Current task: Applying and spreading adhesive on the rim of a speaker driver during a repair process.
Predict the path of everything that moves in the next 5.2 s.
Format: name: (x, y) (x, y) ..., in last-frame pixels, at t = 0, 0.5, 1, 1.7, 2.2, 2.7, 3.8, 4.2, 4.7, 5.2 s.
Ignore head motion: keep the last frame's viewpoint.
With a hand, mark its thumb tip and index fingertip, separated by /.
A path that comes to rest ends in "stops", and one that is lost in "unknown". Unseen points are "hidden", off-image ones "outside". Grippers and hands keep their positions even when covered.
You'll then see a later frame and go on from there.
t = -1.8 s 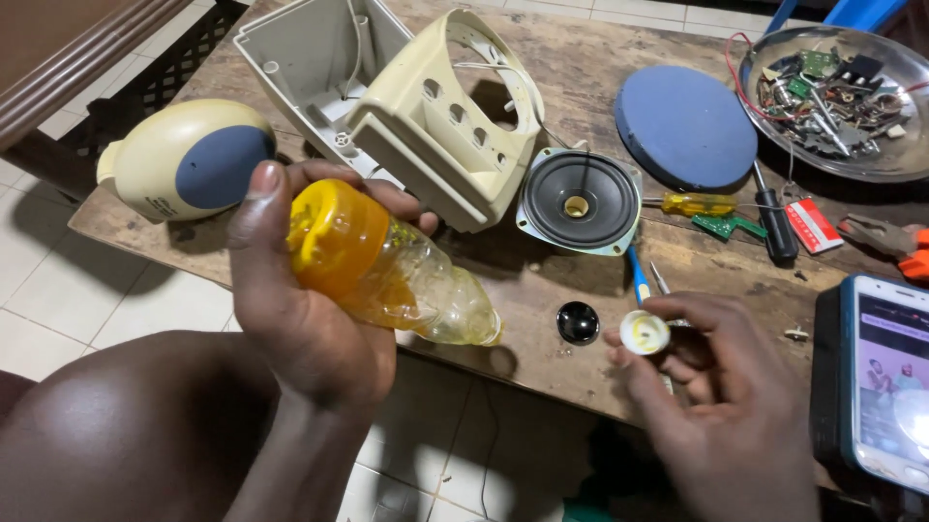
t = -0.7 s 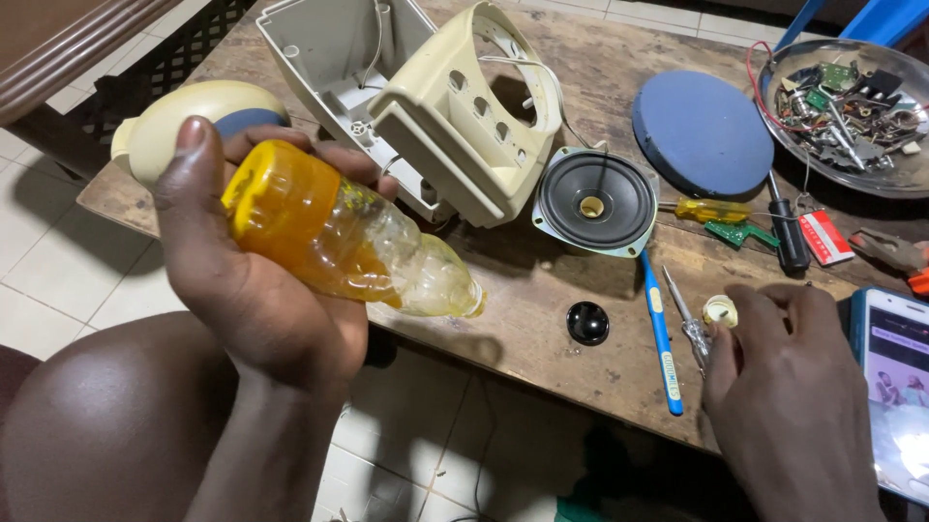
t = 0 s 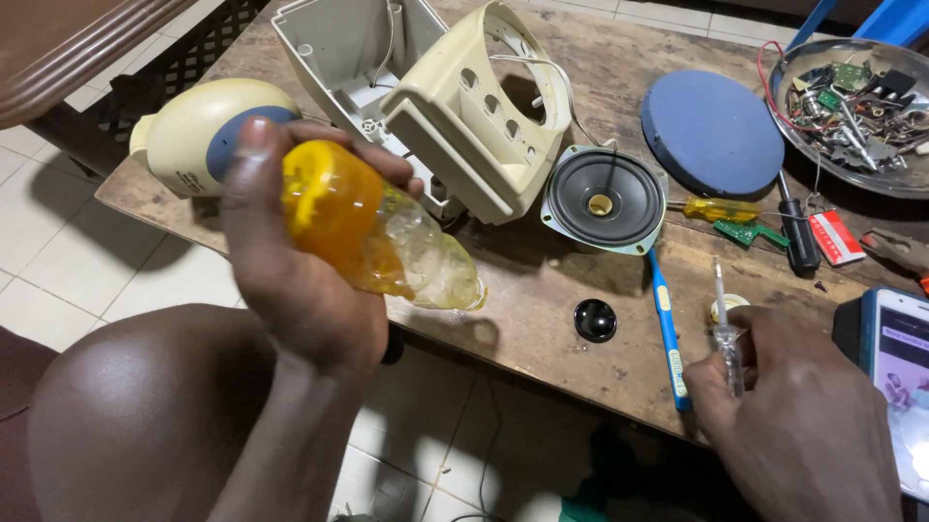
clear plastic bottle of yellow adhesive: (377, 232) (429, 236) (414, 225) (402, 229) (411, 234) (418, 235) stops
clear-handled tester screwdriver: (726, 332) (629, 388) (613, 407) (591, 435) (656, 381) (621, 389) (597, 404) (601, 415) (597, 398) (579, 400)
left hand: (257, 137)/(348, 145) (370, 154)/(406, 157) (336, 138)/(383, 145) (315, 139)/(375, 150) (329, 142)/(385, 159) (338, 143)/(391, 157) (337, 142)/(394, 154) (339, 144)/(395, 156) (313, 140)/(373, 154) (347, 152)/(390, 157)
right hand: (716, 359)/(738, 321) (615, 413)/(617, 376) outside (602, 451)/(565, 416) (634, 390)/(632, 376) (605, 407)/(608, 392) (579, 420)/(563, 364) (578, 424)/(559, 368) (582, 413)/(571, 375) (580, 414)/(566, 366)

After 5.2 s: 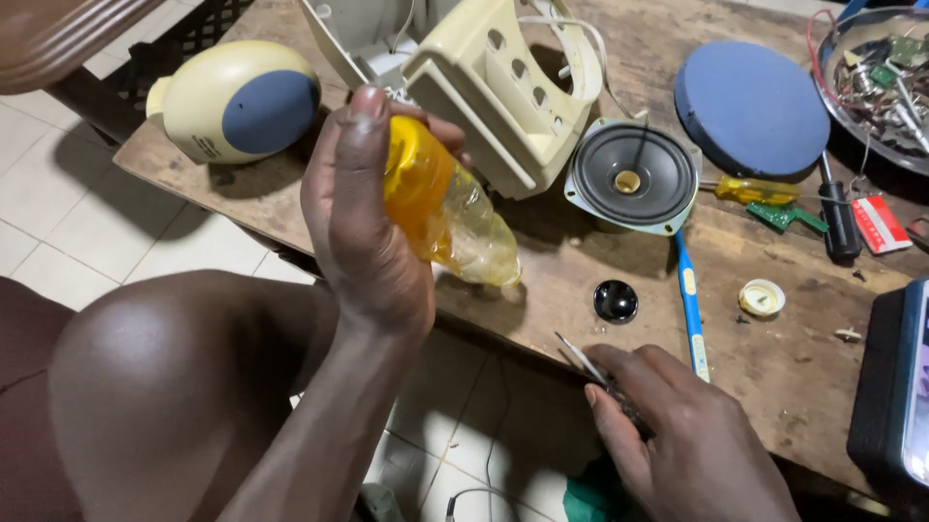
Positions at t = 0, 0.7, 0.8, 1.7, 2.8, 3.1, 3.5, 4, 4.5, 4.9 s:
left hand: (372, 110)/(415, 120) (392, 116)/(418, 113) (392, 120)/(417, 125) (379, 119)/(416, 135) (412, 131)/(424, 136) (421, 130)/(431, 133) (382, 128)/(405, 125) (354, 129)/(416, 134) (361, 133)/(433, 143) (375, 132)/(441, 144)
right hand: (598, 399)/(585, 350) (601, 400)/(594, 356) (600, 403)/(593, 358) (605, 403)/(596, 361) (600, 397)/(590, 358) (601, 394)/(592, 359) (602, 397)/(593, 359) (600, 400)/(593, 367) (605, 391)/(600, 364) (590, 400)/(585, 375)

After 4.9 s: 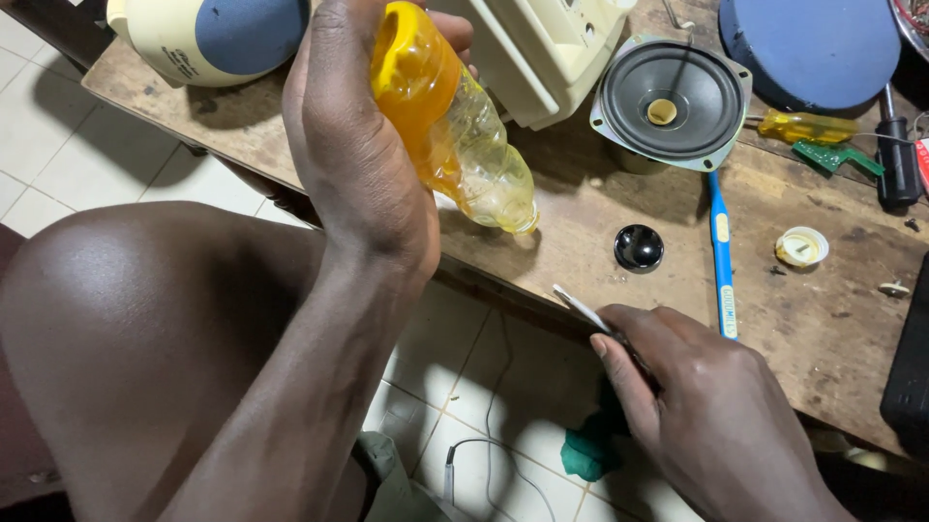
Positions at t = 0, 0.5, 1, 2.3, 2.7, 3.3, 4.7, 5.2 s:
clear-handled tester screwdriver: (613, 334) (600, 317) (630, 328) (610, 340) (606, 335) (606, 328) (594, 330) (596, 330)
left hand: outside/(449, 30) outside/(467, 37) outside/(463, 38) outside/(447, 30) outside/(431, 15) stops
right hand: (603, 351)/(598, 324) (611, 336)/(599, 330) (605, 362)/(624, 331) (593, 359)/(609, 348) (591, 359)/(599, 322) (596, 352)/(596, 316) (596, 351)/(584, 311) (595, 349)/(586, 314)

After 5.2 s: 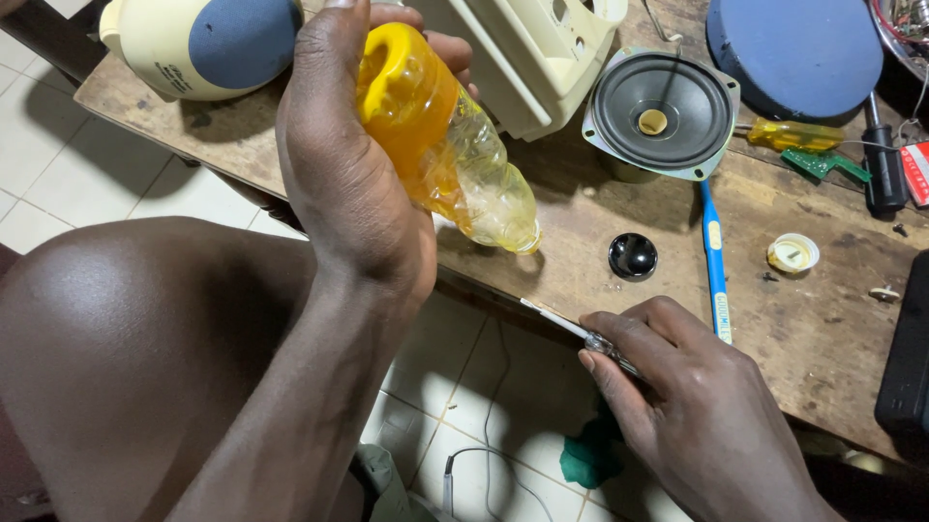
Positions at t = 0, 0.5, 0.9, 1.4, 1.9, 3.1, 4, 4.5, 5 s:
clear plastic bottle of yellow adhesive: (441, 144) (443, 144) (442, 144) (448, 146) (479, 153) (532, 152) (548, 117) (555, 115) (555, 122)
left hand: (348, 12)/(417, 30) (348, 10)/(417, 33) (350, 13)/(418, 31) (359, 11)/(429, 34) (430, 32)/(450, 41) (580, 49)/(552, 49) (660, 115)/(529, 33) (656, 125)/(543, 74) (653, 126)/(535, 89)
right hand: (592, 359)/(582, 323) (591, 359)/(581, 323) (592, 359)/(582, 323) (593, 358)/(585, 321) (595, 357)/(587, 320) (598, 354)/(587, 321) (601, 356)/(598, 344) stops

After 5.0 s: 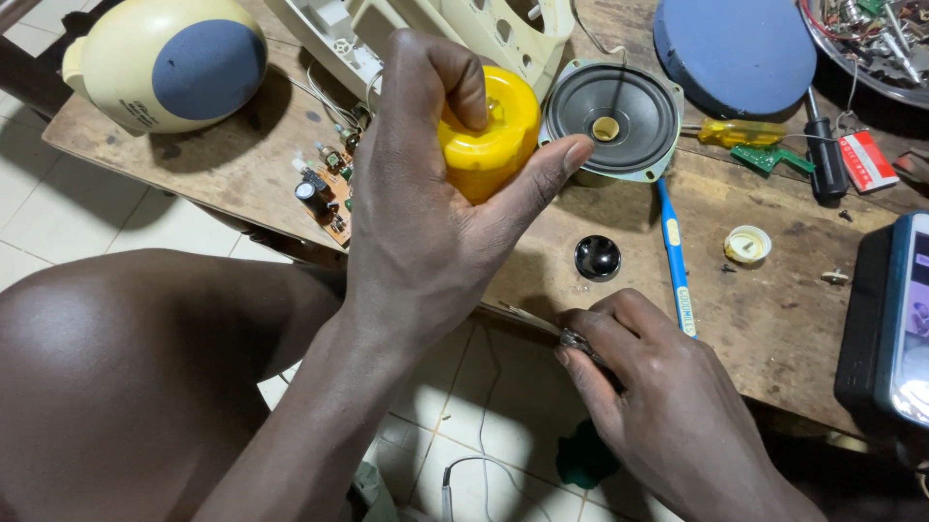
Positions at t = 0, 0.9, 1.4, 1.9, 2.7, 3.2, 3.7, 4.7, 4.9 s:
clear plastic bottle of yellow adhesive: (486, 142) (490, 141) (489, 140) (388, 131) (416, 156) (431, 166) (446, 178) (428, 169) (435, 175)
clear-handled tester screwdriver: (570, 338) (568, 338) (570, 339) (579, 336) (623, 302) (619, 300) (601, 312) (618, 320) (610, 312)
left hand: (576, 141)/(464, 114) (581, 148)/(474, 117) (583, 153)/(477, 109) (308, 2)/(267, 45) (321, 10)/(305, 50) (348, 20)/(330, 55) (369, 29)/(354, 60) outside/(338, 25) (332, 9)/(341, 40)
right hand: (570, 357)/(568, 343) (572, 356)/(577, 354) (569, 358)/(572, 348) (567, 353)/(560, 327) (612, 308)/(626, 288) (616, 308)/(617, 293) (615, 322)/(607, 315) (635, 309)/(632, 368) (615, 326)/(610, 309)

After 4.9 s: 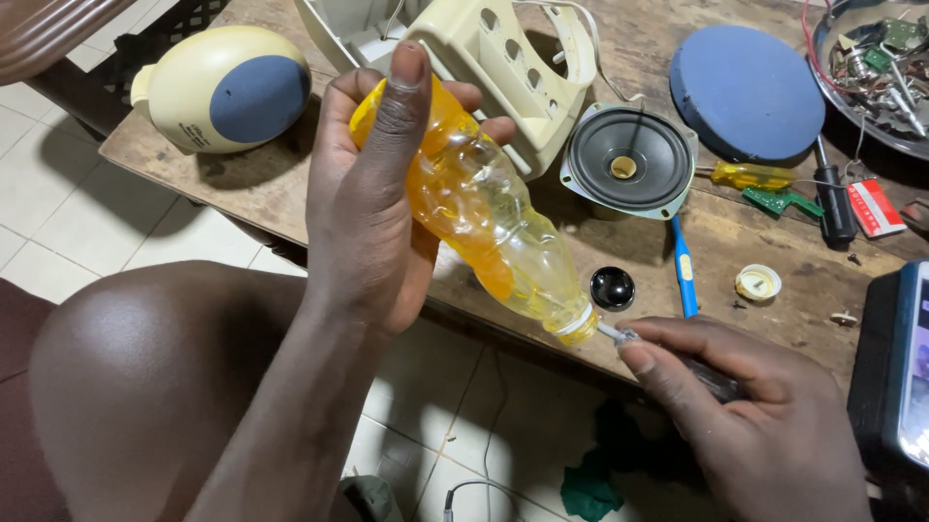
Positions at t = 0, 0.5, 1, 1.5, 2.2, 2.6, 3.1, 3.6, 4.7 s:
clear plastic bottle of yellow adhesive: (476, 207) (481, 225) (440, 194) (424, 158) (421, 129) (413, 124) (406, 122) (405, 127) (399, 128)
clear-handled tester screwdriver: (627, 339) (609, 373) (638, 370) (697, 301) (685, 186) (689, 183) (688, 197) (691, 198) (663, 210)
left hand: (407, 70)/(399, 86) (417, 73)/(421, 84) (300, 32)/(367, 37) (250, 44)/(316, 58) (208, 63)/(298, 74) (185, 53)/(288, 67) (179, 38)/(286, 60) (181, 39)/(295, 60) (165, 31)/(283, 56)
right hand: (632, 353)/(627, 337) (625, 368)/(599, 400) (662, 351)/(611, 397) (725, 286)/(665, 320) (689, 193)/(682, 211) (690, 187)/(697, 189) (685, 198)/(696, 197) (700, 207)/(706, 189) (664, 231)/(665, 185)

